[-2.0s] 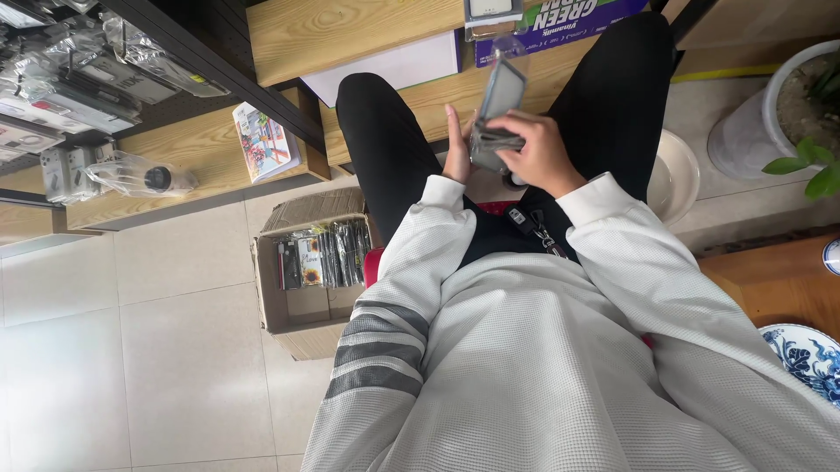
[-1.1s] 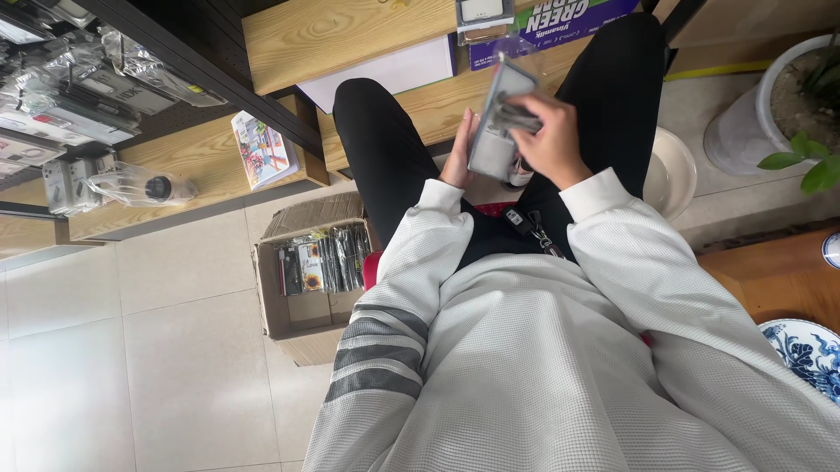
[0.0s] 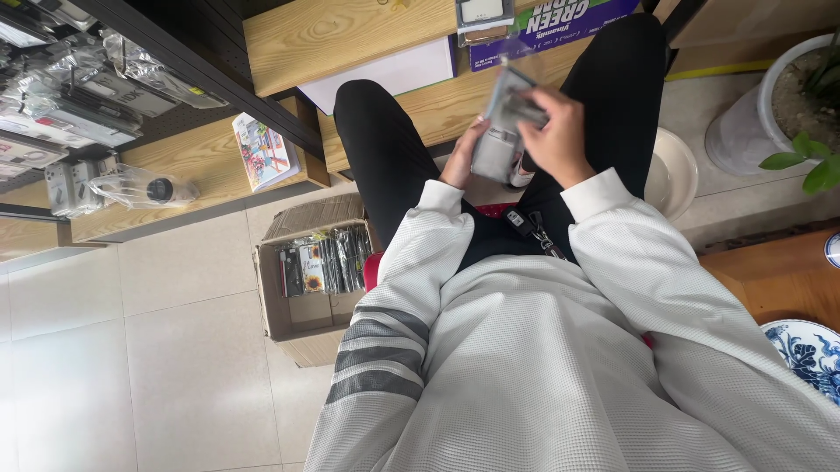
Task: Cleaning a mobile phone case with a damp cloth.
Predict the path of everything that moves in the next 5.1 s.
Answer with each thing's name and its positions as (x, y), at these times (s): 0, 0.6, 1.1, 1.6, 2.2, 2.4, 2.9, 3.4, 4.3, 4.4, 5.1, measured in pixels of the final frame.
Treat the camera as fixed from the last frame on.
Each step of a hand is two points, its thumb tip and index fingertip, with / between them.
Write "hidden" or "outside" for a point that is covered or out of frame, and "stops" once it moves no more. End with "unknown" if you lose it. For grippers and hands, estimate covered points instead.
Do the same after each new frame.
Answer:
phone case in clear plastic packaging: (503, 126) (489, 111) (503, 119) (503, 121) (505, 130) (496, 118) (494, 119) (503, 124) (493, 119) (493, 122) (500, 131)
gray cleaning cloth: (528, 108) (527, 102) (548, 86) (543, 88) (542, 95) (509, 123) (507, 125) (522, 119) (501, 136) (509, 126) (535, 94)
left hand: (480, 125)/(493, 117) (464, 114)/(483, 108) (479, 122)/(499, 121) (482, 124)/(498, 112) (505, 109)/(513, 115) (471, 104)/(500, 108) (467, 104)/(497, 108) (475, 107)/(501, 111) (464, 113)/(476, 110) (460, 117)/(490, 117) (484, 127)/(500, 116)
right hand: (523, 121)/(515, 98) (518, 108)/(516, 91) (539, 94)/(542, 73) (536, 98)/(537, 77) (535, 99)/(530, 82) (508, 127)/(494, 111) (504, 129)/(492, 114) (514, 119)/(507, 105) (503, 139)/(489, 128) (506, 127)/(494, 114) (521, 99)/(521, 77)

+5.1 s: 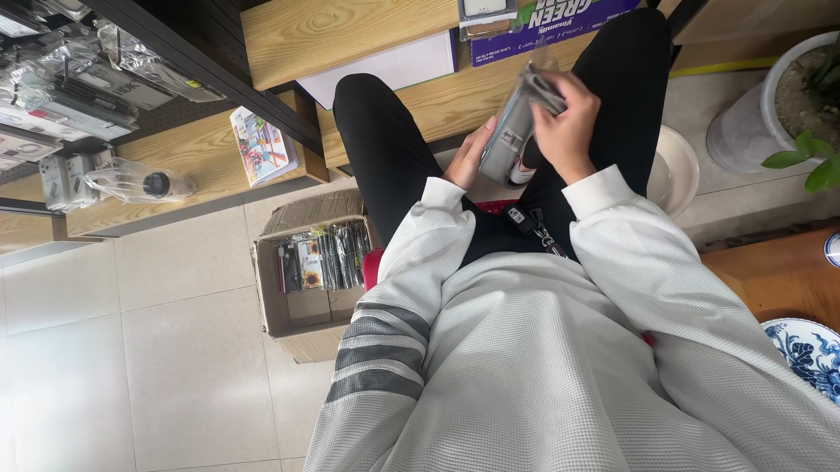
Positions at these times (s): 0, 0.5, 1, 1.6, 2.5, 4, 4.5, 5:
phone case in clear plastic packaging: (508, 128) (486, 107) (481, 106) (480, 109) (501, 127) (479, 116) (485, 108) (482, 109)
gray cleaning cloth: (545, 92) (533, 101) (531, 102) (531, 103) (539, 98) (503, 133) (515, 125) (514, 125)
left hand: (492, 124)/(508, 113) (463, 127)/(468, 103) (449, 121)/(478, 101) (449, 122)/(479, 105) (480, 139)/(498, 119) (451, 114)/(457, 111) (452, 116)/(469, 107) (449, 118)/(467, 110)
right hand: (530, 97)/(531, 74) (516, 109)/(519, 93) (517, 111)/(518, 98) (515, 108)/(517, 98) (522, 100)/(528, 90) (505, 141)/(489, 127) (509, 132)/(504, 114) (508, 132)/(503, 114)

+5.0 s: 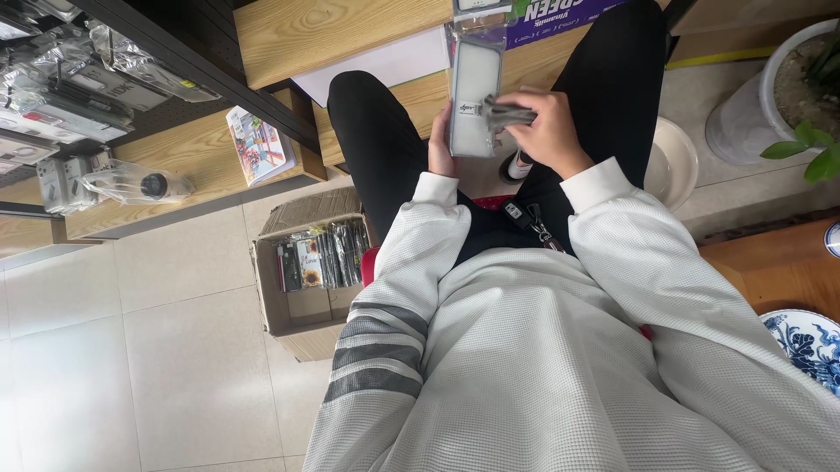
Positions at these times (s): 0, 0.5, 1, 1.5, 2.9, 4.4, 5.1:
phone case in clear plastic packaging: (475, 98) (498, 116) (499, 117) (488, 104) (480, 107) (495, 108) (506, 122)
gray cleaning cloth: (507, 114) (528, 93) (512, 111) (492, 130) (542, 81) (491, 127) (536, 78)
left hand: (441, 109)/(459, 100) (469, 119)/(485, 114) (470, 116)/(487, 110) (452, 93)/(491, 90) (447, 114)/(475, 99) (461, 98)/(465, 92) (498, 147)/(508, 104)
right hand: (501, 122)/(495, 104) (515, 98)/(515, 78) (502, 116)/(497, 97) (498, 128)/(481, 119) (524, 82)/(528, 72) (492, 129)/(480, 119) (524, 83)/(523, 66)

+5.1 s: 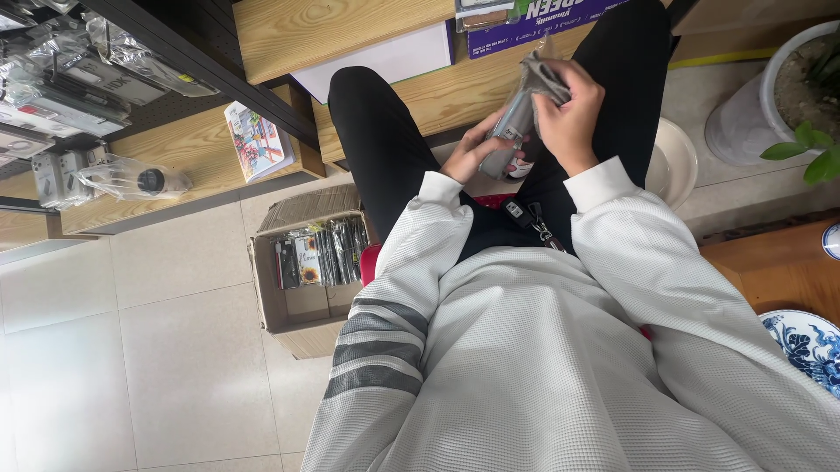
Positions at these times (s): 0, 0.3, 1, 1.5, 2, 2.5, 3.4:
phone case in clear plastic packaging: (513, 123) (514, 122) (477, 91) (477, 100) (482, 109) (494, 108) (510, 122)
gray cleaning cloth: (546, 80) (553, 75) (537, 89) (532, 99) (512, 115) (527, 105) (514, 110)
left hand: (504, 148)/(516, 106) (499, 148)/(516, 104) (470, 100)/(457, 77) (475, 109)/(455, 87) (462, 107)/(456, 83) (471, 106)/(481, 92) (468, 105)/(503, 96)
right hand: (534, 84)/(534, 66) (540, 78)/(545, 64) (525, 94)/(529, 80) (526, 107)/(523, 86) (514, 122)/(502, 100) (521, 112)/(516, 88) (513, 118)/(504, 95)

